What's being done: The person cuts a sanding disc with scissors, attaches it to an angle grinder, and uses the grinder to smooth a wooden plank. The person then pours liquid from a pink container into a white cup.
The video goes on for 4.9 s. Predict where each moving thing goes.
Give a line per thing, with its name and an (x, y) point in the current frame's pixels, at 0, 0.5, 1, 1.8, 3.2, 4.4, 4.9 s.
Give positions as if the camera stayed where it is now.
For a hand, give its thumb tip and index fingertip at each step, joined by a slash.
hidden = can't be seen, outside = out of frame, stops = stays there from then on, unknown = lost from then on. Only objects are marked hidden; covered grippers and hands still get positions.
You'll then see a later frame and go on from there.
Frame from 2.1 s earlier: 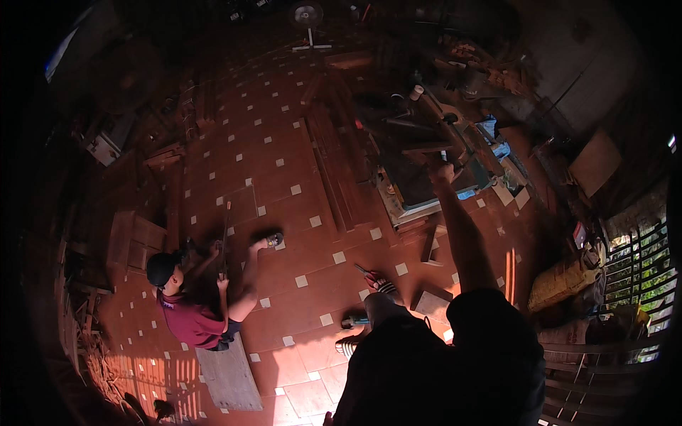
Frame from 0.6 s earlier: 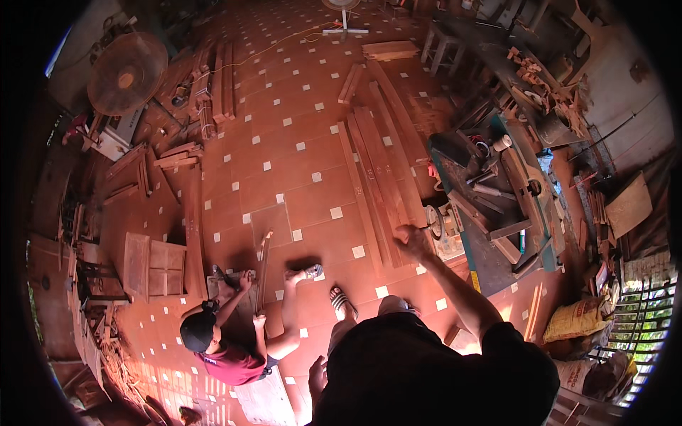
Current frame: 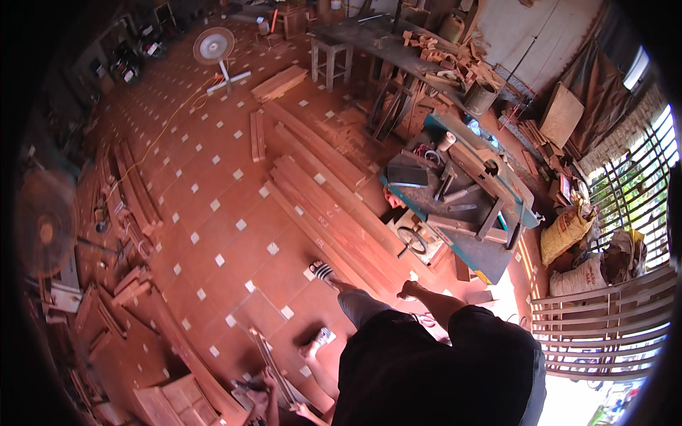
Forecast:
left hand: (325, 375)/(327, 375) (257, 320)/(261, 323) (238, 321)/(243, 326) (241, 304)/(248, 307) (117, 182)/(127, 187) (129, 136)/(131, 142) (134, 134)/(138, 139)
right hand: (398, 297)/(406, 293) (312, 211)/(318, 211) (303, 222)/(311, 223) (252, 198)/(262, 201) (129, 150)/(134, 150) (121, 127)/(123, 130) (125, 122)/(125, 126)

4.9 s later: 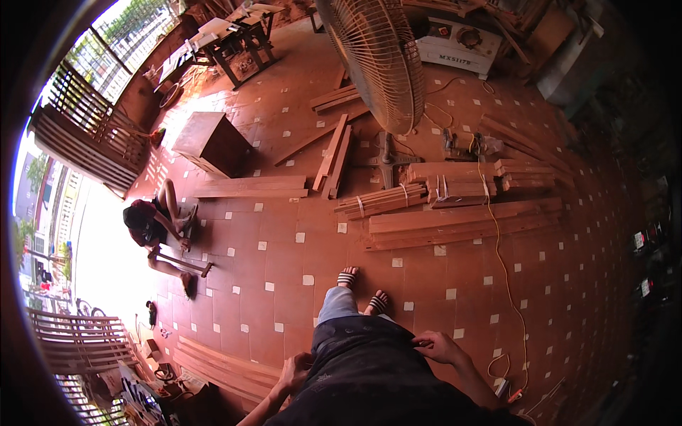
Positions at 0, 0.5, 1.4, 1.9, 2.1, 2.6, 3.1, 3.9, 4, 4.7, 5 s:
left hand: (318, 364)/(314, 359) (328, 343)/(322, 336) (432, 277)/(426, 273) (483, 275)/(479, 271) (488, 288)/(484, 284) (502, 329)/(502, 325) (493, 405)/(492, 397) outside outside outside outside
right hand: (416, 349)/(414, 340) (406, 353)/(408, 342) (454, 347)/(447, 348) (476, 351)/(474, 350) (479, 362)/(476, 361) (466, 423)/(460, 421) outside outside outside outside outside

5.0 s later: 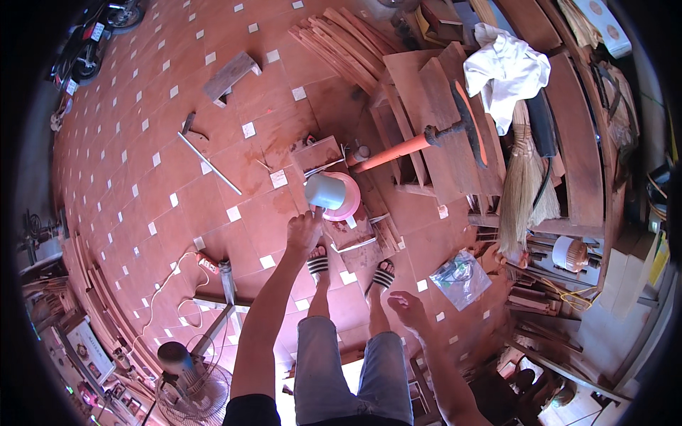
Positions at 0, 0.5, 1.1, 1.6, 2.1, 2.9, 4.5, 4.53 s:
pale blue-white cup with handle: (325, 192) (293, 195) (256, 234) (254, 224) (260, 222) (269, 212) (296, 213) (295, 213)
plastic pitcher with pink lid: (341, 198) (341, 198) (334, 199) (334, 199) (337, 198) (345, 198) (326, 228) (325, 227)
left hand: (318, 219)/(317, 207) (300, 220)/(294, 218) (271, 257)/(267, 255) (269, 247)/(266, 247) (274, 246)/(273, 246) (275, 232)/(278, 236) (297, 227)/(298, 235) (297, 227)/(298, 234)
right hand: (389, 301)/(390, 295) (365, 251)/(370, 245) (334, 205)/(349, 196) (336, 205)/(349, 195) (338, 207)/(350, 193) (352, 218)/(353, 212) (331, 235)/(365, 247) (330, 234)/(364, 247)

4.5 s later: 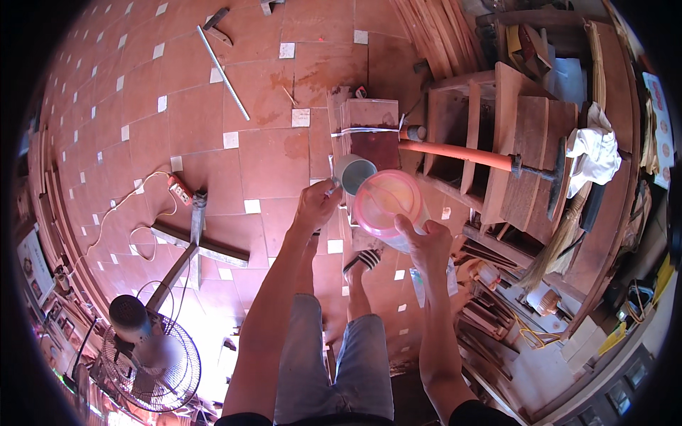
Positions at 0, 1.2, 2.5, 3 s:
pale blue-white cup with handle: (355, 175) (357, 179) (324, 179) (310, 195)
plastic pitcher with pink lid: (391, 208) (394, 208) (393, 181) (395, 180)
left hand: (339, 188)/(334, 196) (341, 190)/(338, 197) (308, 199)/(307, 213) (293, 219)/(294, 233)
right hand: (397, 219)/(430, 246) (396, 219)/(428, 248) (406, 200)/(413, 195) (391, 185)/(407, 192)

